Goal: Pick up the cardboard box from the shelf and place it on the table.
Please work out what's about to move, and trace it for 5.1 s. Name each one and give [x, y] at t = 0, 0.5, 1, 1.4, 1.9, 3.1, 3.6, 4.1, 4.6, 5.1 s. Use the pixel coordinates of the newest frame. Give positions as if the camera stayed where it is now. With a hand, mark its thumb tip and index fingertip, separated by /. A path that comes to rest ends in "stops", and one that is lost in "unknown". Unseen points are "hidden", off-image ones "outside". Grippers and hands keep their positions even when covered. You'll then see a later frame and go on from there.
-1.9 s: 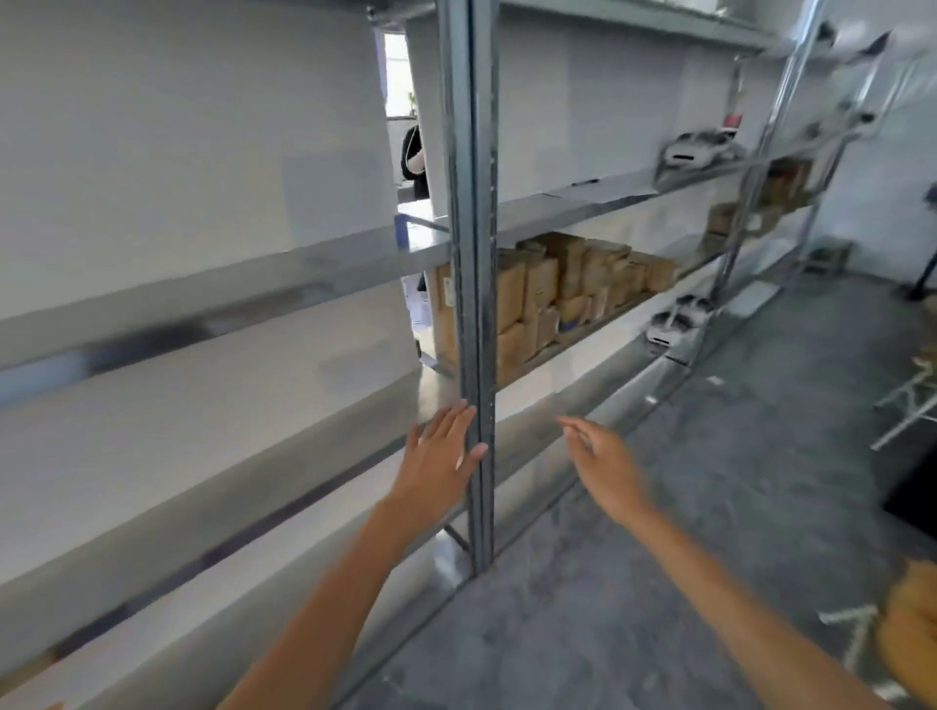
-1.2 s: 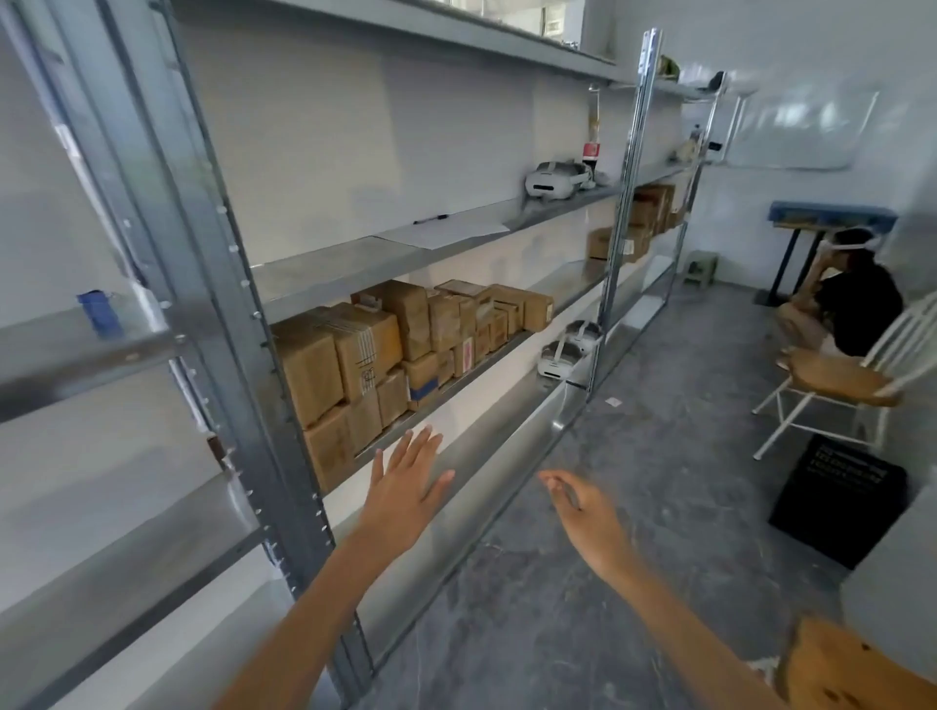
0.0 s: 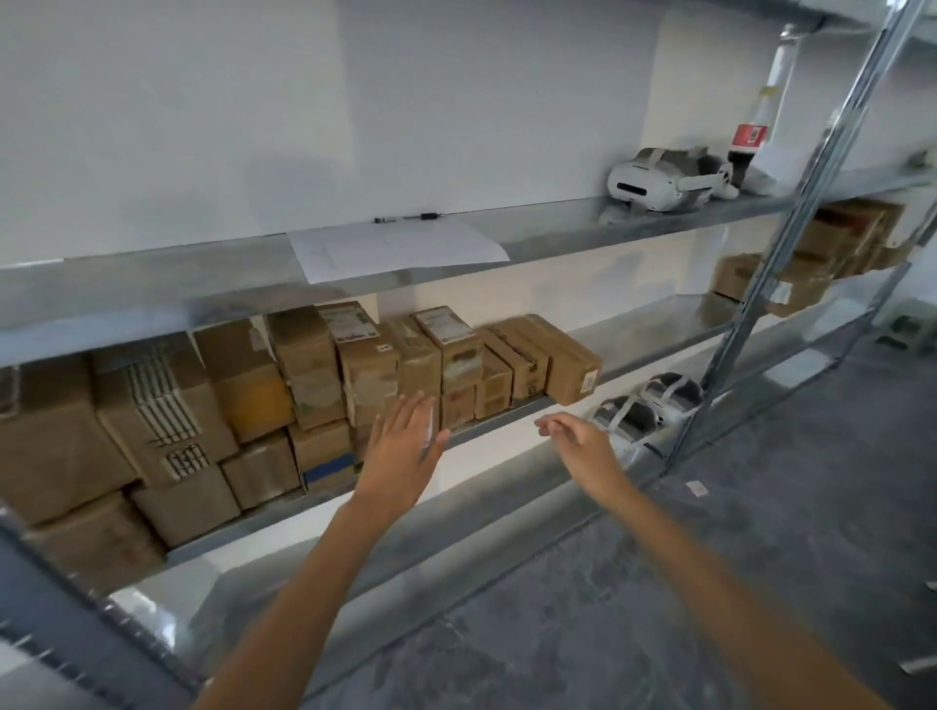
small taped cardboard box: [449, 345] [449, 345] [446, 341] [478, 327] [514, 355] outside outside hidden hidden hidden
left hand: [443, 427]/[430, 393] [467, 336]/[450, 316] [437, 340]/[427, 326] [453, 333]/[447, 320] [540, 344]/[508, 330] outside unknown
right hand: [549, 425]/[535, 427] [481, 326]/[482, 338] [452, 329]/[460, 342] [505, 311]/[496, 323] [547, 341]/[532, 371] outside unknown

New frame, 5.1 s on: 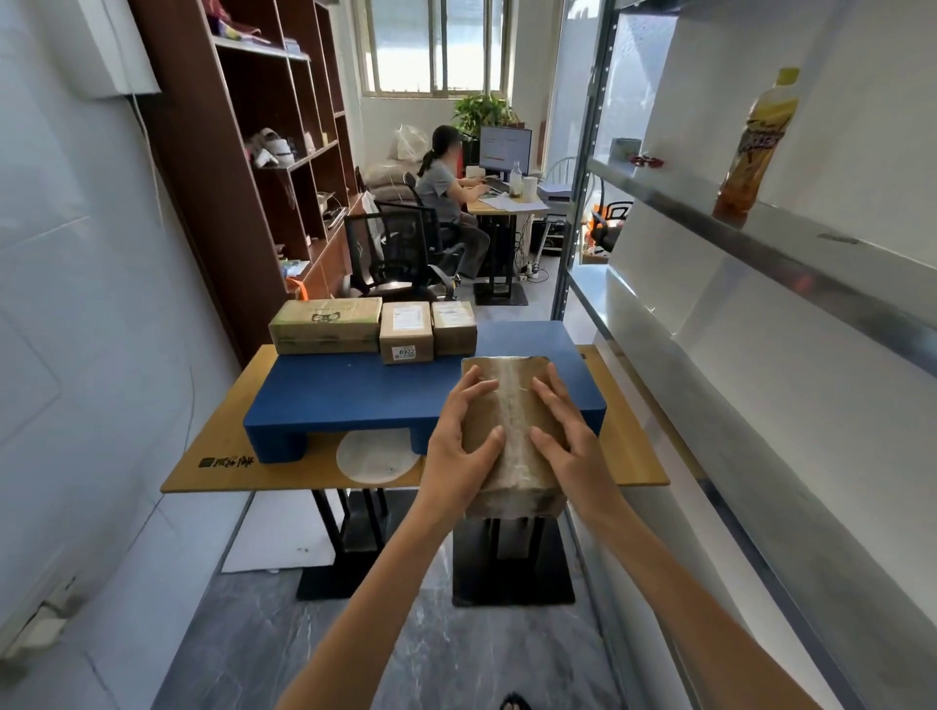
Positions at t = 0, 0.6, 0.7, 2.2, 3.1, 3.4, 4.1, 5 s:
small taped cardboard box: [511, 435] [521, 338] [520, 329] [489, 330] [492, 322] stops
left hand: [504, 428]/[499, 383] [518, 316]/[522, 301] [515, 309]/[521, 294] [462, 308]/[455, 298] [537, 298]/[546, 279] [626, 338]/[647, 319] unknown
right hand: [527, 427]/[532, 379] [530, 323]/[531, 298] [525, 312]/[530, 291] [497, 316]/[492, 300] [575, 314]/[573, 308] [666, 373]/[667, 365] unknown

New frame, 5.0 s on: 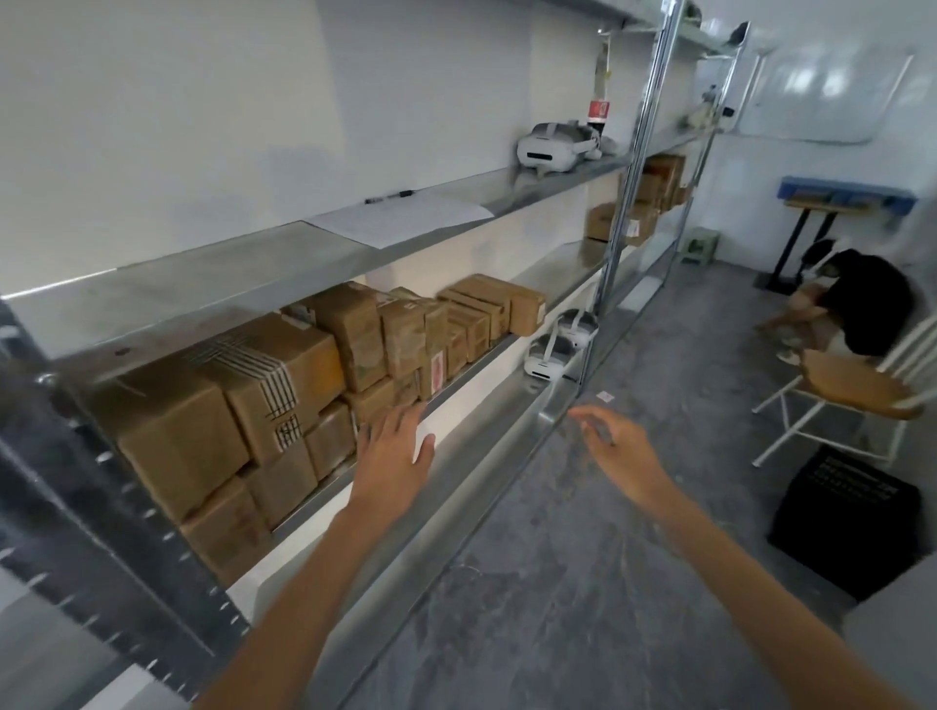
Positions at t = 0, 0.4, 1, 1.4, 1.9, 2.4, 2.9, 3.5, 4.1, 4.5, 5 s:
small cardboard box with white label: [422, 322] [422, 322] [422, 322] [413, 311] [416, 314] [478, 289] [524, 306] [541, 458] outside hidden hidden
left hand: [427, 430]/[422, 402] [450, 370]/[444, 352] [450, 290]/[437, 284] [401, 290]/[387, 282] [399, 292]/[392, 287] [488, 276]/[469, 263] [528, 293]/[506, 276] [588, 442]/[532, 437] outside unknown
right hand: [585, 425]/[567, 419] [555, 354]/[542, 352] [482, 305]/[473, 306] [424, 291]/[423, 286] [431, 293]/[427, 297] [506, 272]/[489, 285] [533, 274]/[513, 252] [548, 421]/[514, 406] outside unknown

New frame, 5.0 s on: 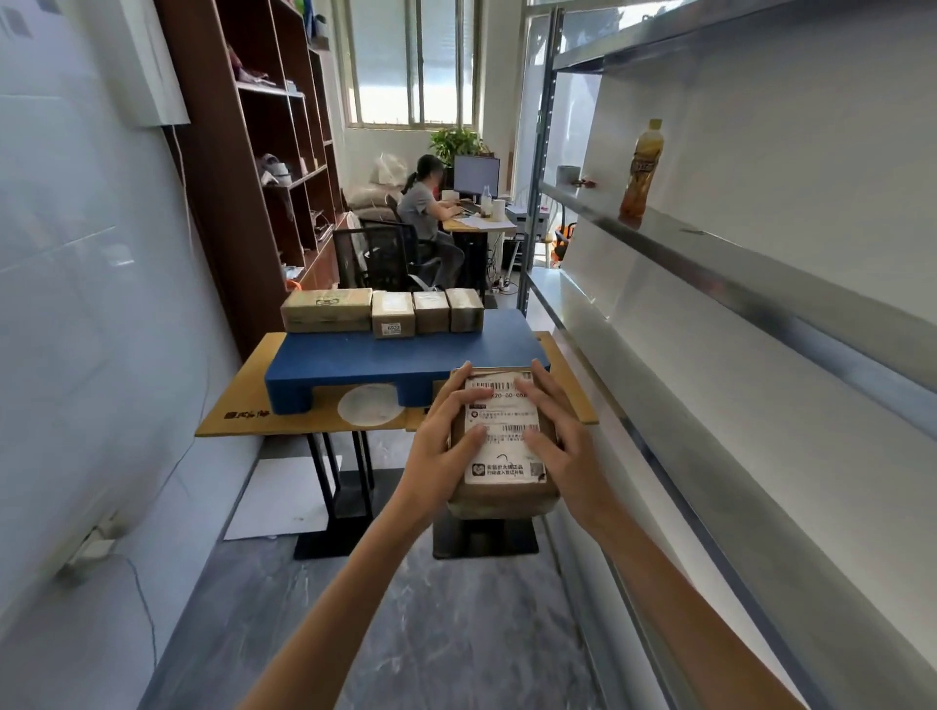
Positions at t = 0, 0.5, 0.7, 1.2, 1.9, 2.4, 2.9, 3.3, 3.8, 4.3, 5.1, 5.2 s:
small cardboard box with white label: [502, 442] [485, 342] [502, 329] [529, 288] [511, 271] [500, 302] [492, 309] stops
left hand: [487, 423]/[492, 391] [473, 327]/[475, 306] [492, 312]/[493, 295] [521, 278]/[522, 264] [503, 258]/[500, 246] [467, 292]/[462, 287] [471, 294]/[463, 291] [473, 291]/[465, 281] [522, 288]/[526, 278] [642, 372]/[663, 372] outside outside
right hand: [523, 428]/[518, 381] [497, 329]/[491, 308] [512, 315]/[508, 297] [539, 278]/[534, 262] [521, 263]/[514, 251] [511, 295]/[505, 281] [502, 299]/[493, 291] [504, 292]/[501, 281] [551, 306]/[556, 296] [664, 449]/[684, 438] outside outside

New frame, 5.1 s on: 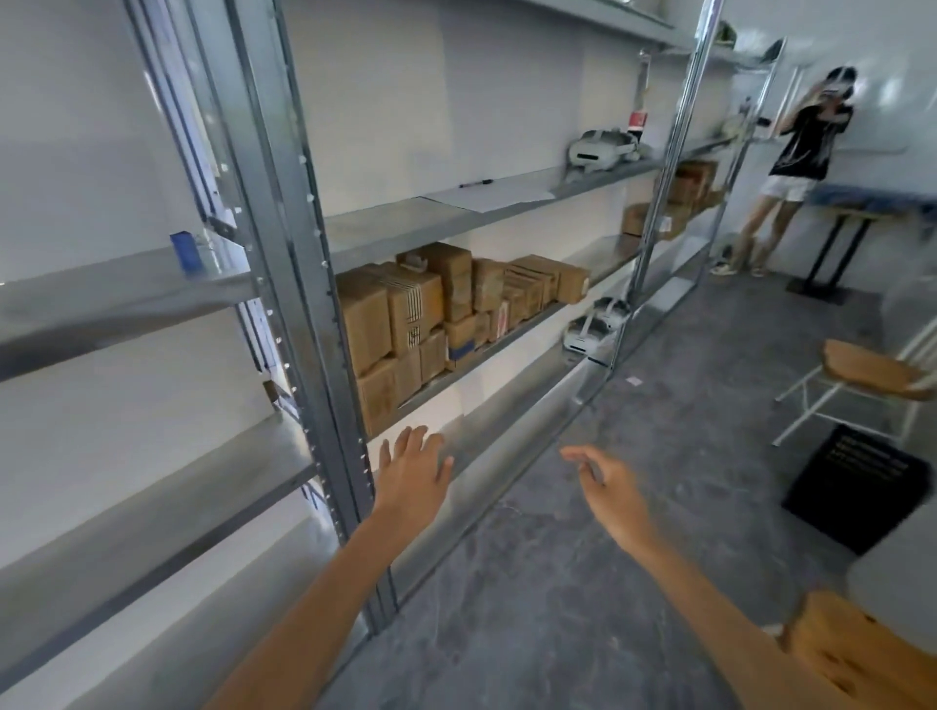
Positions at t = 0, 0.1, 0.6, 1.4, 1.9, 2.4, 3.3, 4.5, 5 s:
long taped cardboard box: [486, 283] [486, 283] [486, 283] [485, 266] [495, 261] [563, 286] [575, 306] outside outside
left hand: [446, 456]/[441, 437] [459, 434]/[455, 417] [485, 330]/[479, 325] [487, 314]/[479, 313] [500, 307]/[492, 304] [564, 298]/[546, 291] [578, 308]/[553, 293] outside unknown
right hand: [582, 469]/[560, 455] [578, 454]/[557, 442] [561, 316]/[548, 307] [482, 261]/[492, 253] [511, 254]/[510, 254] [588, 284]/[583, 290] [578, 298]/[557, 278] outside unknown

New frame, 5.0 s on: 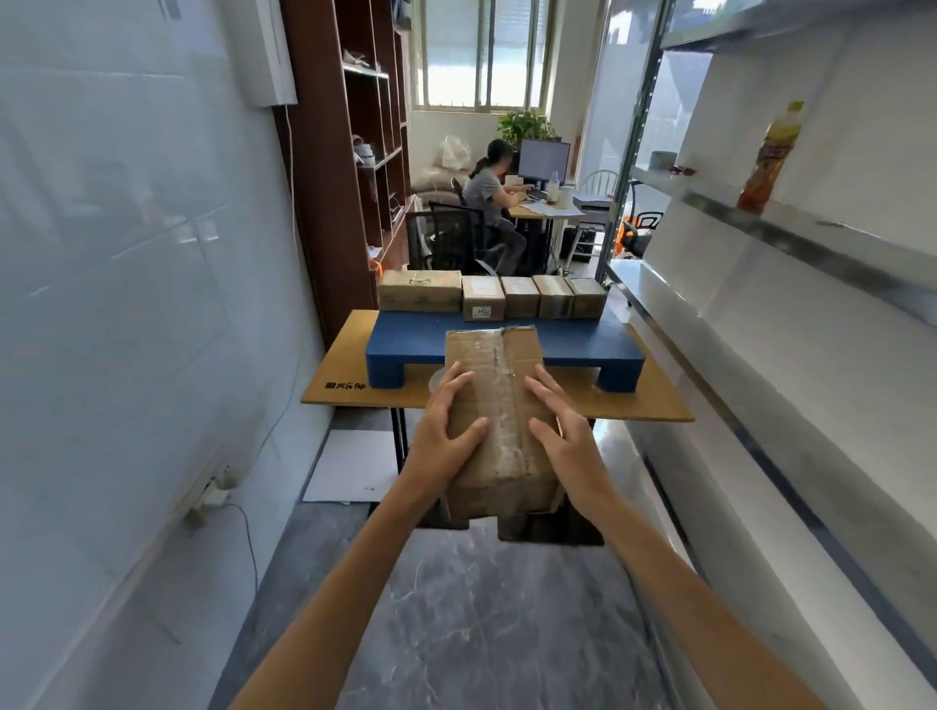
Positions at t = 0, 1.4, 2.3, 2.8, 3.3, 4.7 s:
long taped cardboard box: [498, 425] [387, 280] [379, 292] [374, 282] [374, 282] hidden
left hand: [488, 418]/[476, 370] [385, 292]/[388, 275] [380, 309]/[382, 297] [382, 288]/[378, 276] [494, 292]/[512, 277] unknown
right hand: [528, 414]/[525, 377] [407, 295]/[399, 282] [396, 315]/[390, 305] [408, 301]/[410, 286] [511, 325]/[533, 320] unknown

